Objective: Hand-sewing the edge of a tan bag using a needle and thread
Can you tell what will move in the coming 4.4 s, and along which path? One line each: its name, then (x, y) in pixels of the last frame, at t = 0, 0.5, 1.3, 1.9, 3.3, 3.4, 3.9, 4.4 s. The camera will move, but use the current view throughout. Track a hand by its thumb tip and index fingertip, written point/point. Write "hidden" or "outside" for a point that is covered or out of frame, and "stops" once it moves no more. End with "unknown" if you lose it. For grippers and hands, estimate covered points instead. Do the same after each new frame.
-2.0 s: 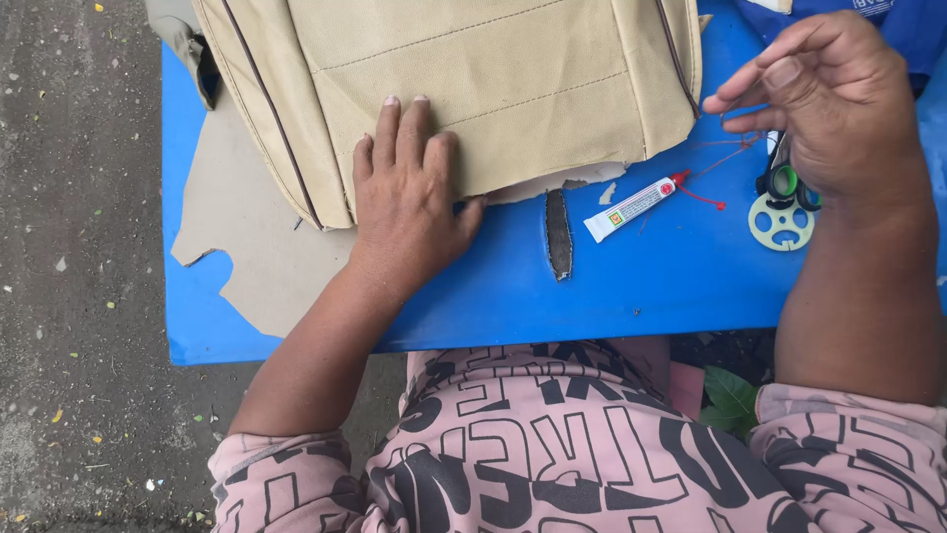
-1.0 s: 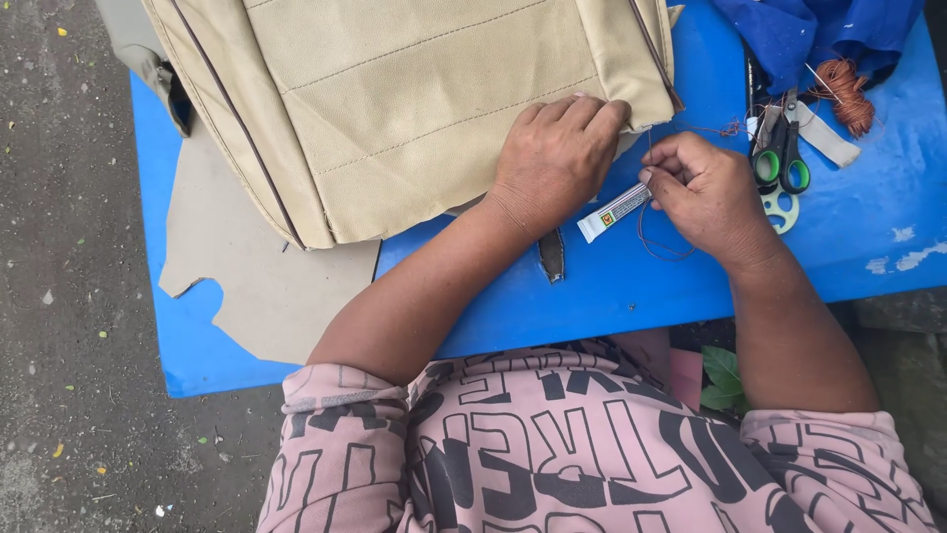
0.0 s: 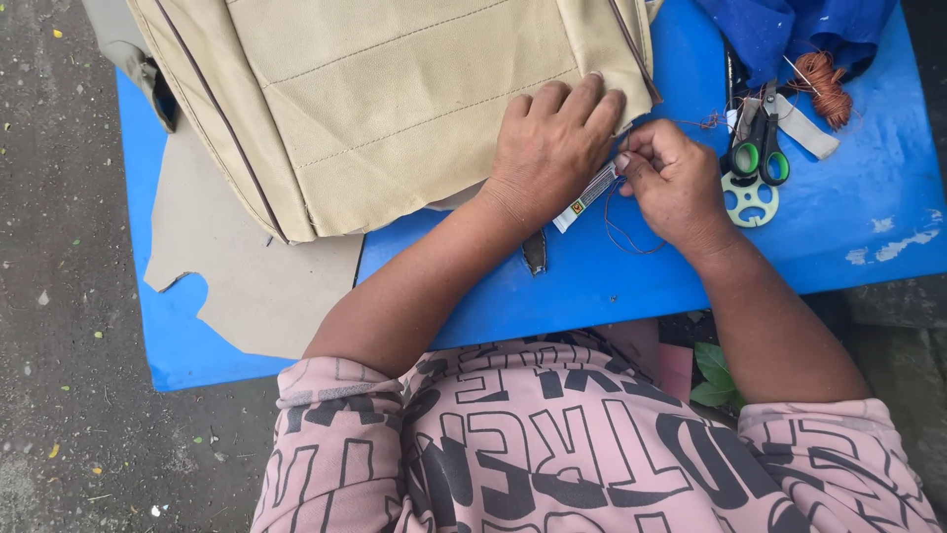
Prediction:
sewing needle with orange thread: (626, 142) (626, 117) (849, 84) (643, 332) (625, 157) (624, 155) (644, 153) (636, 148)
left hand: (609, 112)/(611, 99) (607, 124)/(608, 113) (608, 126)/(615, 114) (606, 131)/(616, 114) (605, 131)/(605, 126) (605, 135)/(605, 127) (608, 131)/(603, 127) (608, 128)/(613, 122)
right hand: (620, 156)/(624, 153) (611, 138)/(620, 146) (872, 68)/(844, 69) (646, 348)/(635, 347) (625, 165)/(623, 151) (625, 160)/(622, 149) (639, 183)/(639, 172) (635, 159)/(634, 151)

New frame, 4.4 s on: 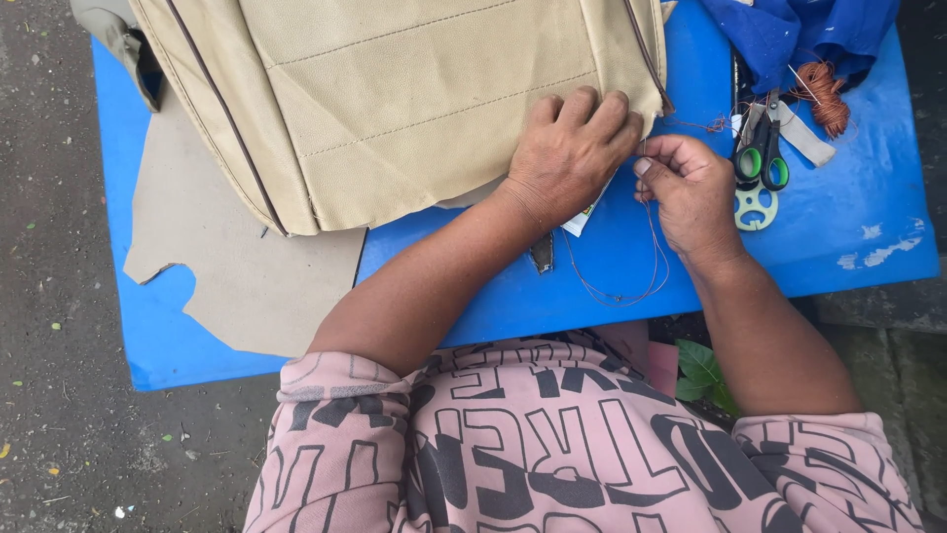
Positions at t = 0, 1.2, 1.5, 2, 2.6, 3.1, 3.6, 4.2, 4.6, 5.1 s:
tan leather bag: (400, 98) (399, 102) (402, 107) (402, 102) (409, 105) (420, 93) (408, 89) (406, 93) (405, 96) (405, 101)
sewing needle with orange thread: (641, 148) (830, 152) (704, 182) (621, 303) (663, 210) (640, 118) (661, 123) (642, 130) stops
left hand: (621, 127)/(626, 121) (613, 128)/(620, 136) (618, 131)/(620, 138) (623, 132)/(617, 142) (625, 172)/(640, 146) (623, 139)/(629, 151) (626, 140)/(631, 158) (618, 146)/(631, 168) (613, 147)/(628, 178) (609, 150)/(629, 166)
right hand: (639, 160)/(639, 151) (867, 136)/(831, 133) (693, 212)/(692, 199) (628, 310)/(612, 310) (673, 221)/(656, 209) (673, 113)/(651, 111) (702, 108)/(669, 112) (661, 114)/(662, 129) (663, 122)/(642, 125) (651, 123)/(640, 123)

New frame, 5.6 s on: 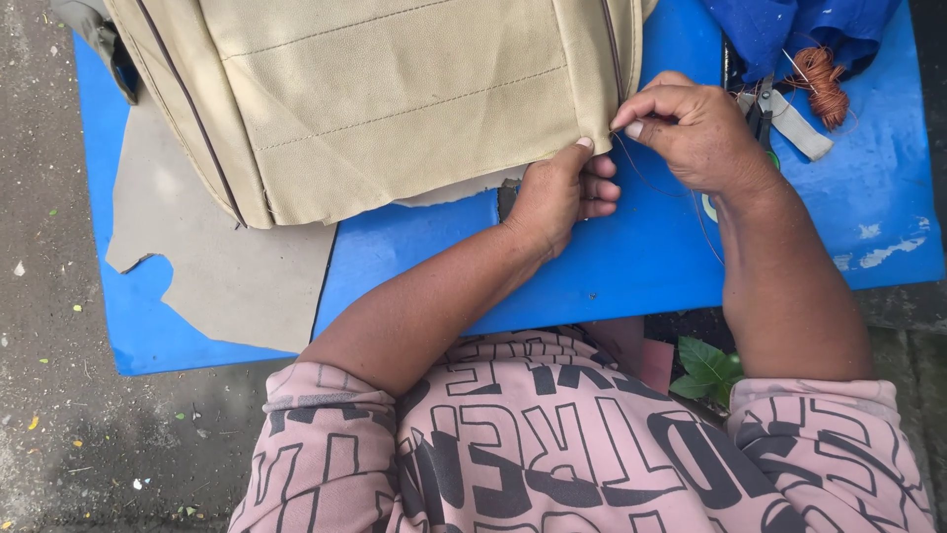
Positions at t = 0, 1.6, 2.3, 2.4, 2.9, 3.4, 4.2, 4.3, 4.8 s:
tan leather bag: (376, 96) (378, 104) (383, 94) (394, 104) (382, 100) (392, 95) (381, 97) stops
sewing needle with orange thread: (616, 130) (578, 130) (491, 211) (487, 252) (435, 344) (593, 206) (636, 140) (638, 139) (672, 113)
left hand: (586, 142)/(607, 155) (595, 138)/(604, 161) (525, 225)/(530, 195) (577, 192)/(581, 205) (607, 142)/(611, 183) (614, 166)/(616, 163) (605, 153)/(611, 188) (603, 154)/(610, 188) (597, 155)/(603, 191)
right hand: (622, 124)/(615, 120) (607, 138)/(615, 140) (538, 196)/(533, 192) (512, 227)/(503, 231) (455, 341)/(441, 352) (595, 218)/(591, 194) (641, 147)/(637, 131) (648, 141)/(643, 131) (668, 135)/(670, 127)

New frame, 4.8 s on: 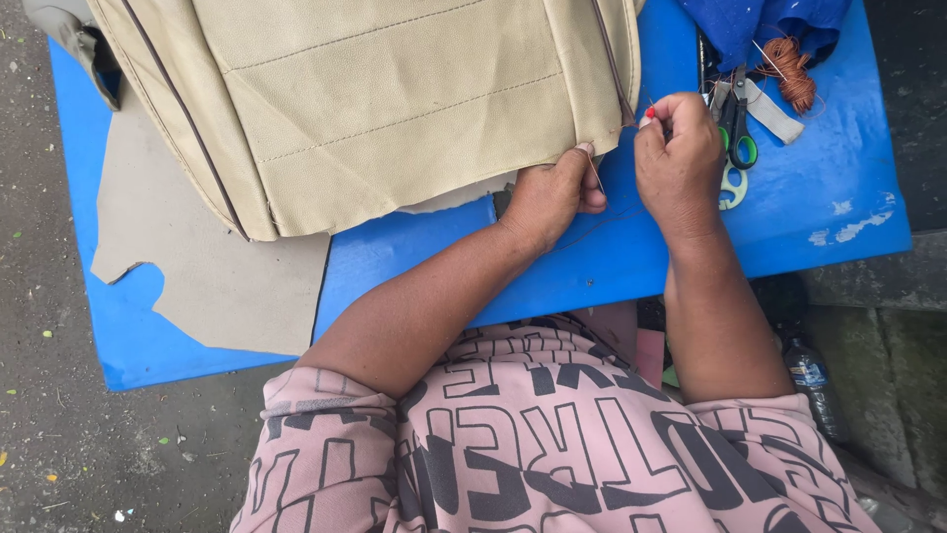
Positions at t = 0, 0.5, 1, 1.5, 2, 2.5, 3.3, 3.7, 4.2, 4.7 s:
sewing needle with orange thread: (651, 107) (630, 130) (628, 128) (601, 144) (581, 151) (596, 145) (591, 155) (586, 153) (533, 141) (399, 251)
left hand: (584, 148)/(591, 183) (592, 154)/(602, 184) (573, 153)/(586, 182) (566, 152)/(583, 184) (564, 155)/(577, 185) (549, 155)/(575, 182) (559, 145)/(569, 171) (563, 147)/(569, 174) (562, 142)/(579, 172) (568, 148)/(576, 179)
right hand: (649, 127)/(650, 120) (644, 130)/(629, 116) (655, 124)/(635, 119) (644, 143)/(620, 150) (612, 152)/(600, 159) (626, 141)/(599, 134) (600, 153)/(602, 135) (599, 140)/(595, 141) (556, 132)/(557, 132) (396, 235)/(407, 239)

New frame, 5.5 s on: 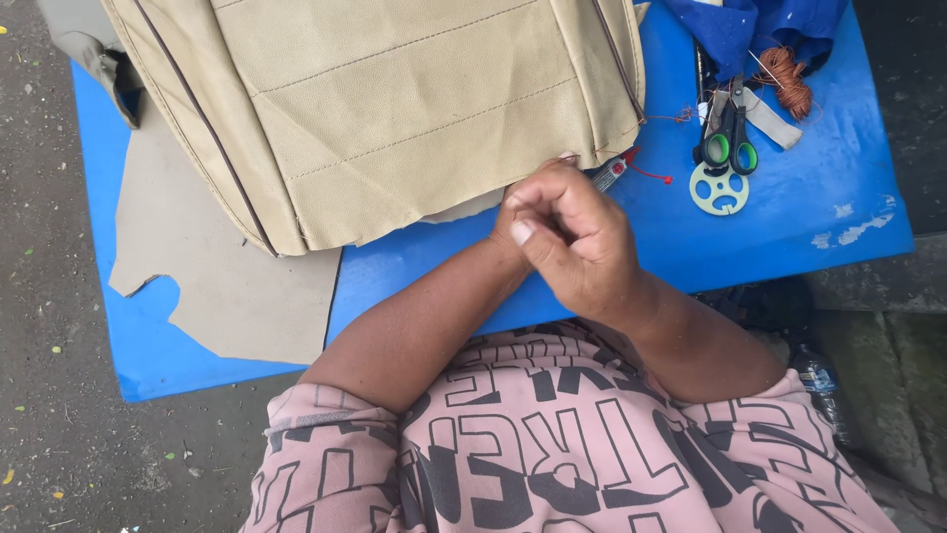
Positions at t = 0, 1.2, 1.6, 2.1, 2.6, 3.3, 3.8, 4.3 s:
tan leather bag: (385, 105) (382, 117) (387, 121) (385, 123) (389, 126) (378, 121) stops
sewing needle with orange thread: (512, 218) (579, 160) (575, 160) (552, 174) (569, 169) (534, 174) (534, 173) (515, 170)
left hand: (563, 181)/(572, 164) (556, 172)/(559, 190) (553, 175)/(556, 196) (549, 176)/(553, 198) (531, 172)/(547, 195) (499, 171)/(513, 196) (501, 173)/(517, 199) (503, 171)/(517, 203)
right hand: (527, 212)/(522, 200) (621, 157)/(599, 154) (617, 152)/(600, 159) (582, 161)/(564, 174) (590, 153)/(571, 162) (554, 157)/(541, 161) (545, 158)/(535, 164) (520, 162)/(518, 165)

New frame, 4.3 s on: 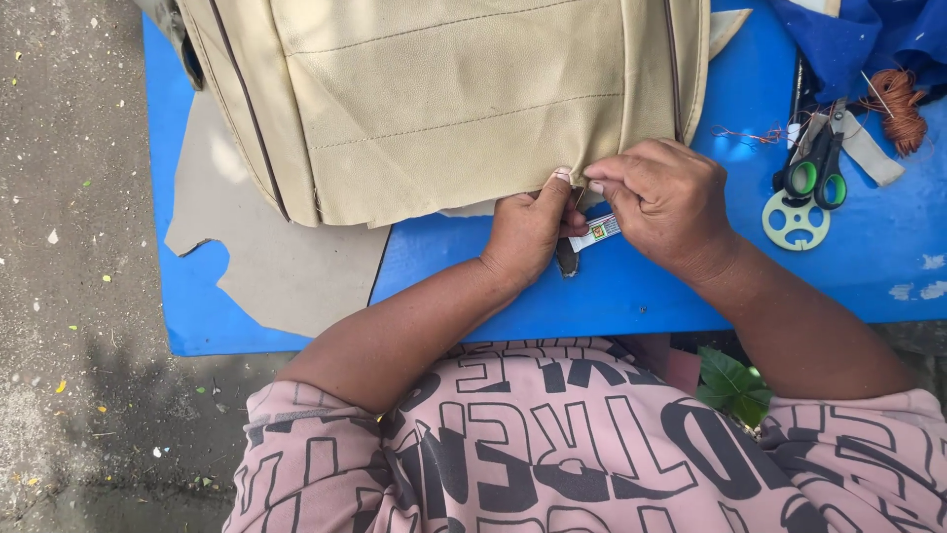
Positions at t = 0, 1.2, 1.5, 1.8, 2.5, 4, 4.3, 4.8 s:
sewing needle with orange thread: (584, 182) (549, 179) (419, 269) (393, 316) (485, 267) (670, 152) (633, 181) (626, 177)
left hand: (567, 176)/(576, 211) (573, 175)/(579, 202) (593, 186)/(589, 218) (597, 185)/(588, 216) (592, 184)/(585, 215) (555, 216)/(568, 225) (569, 216)/(576, 213) (567, 225)/(568, 229)
right hand: (592, 174)/(589, 177) (562, 172)/(573, 172) (430, 263)/(438, 258) (407, 305)/(401, 309) (505, 269)/(488, 260) (660, 172)/(656, 159) (635, 185)/(636, 174) (621, 183)/(618, 168)

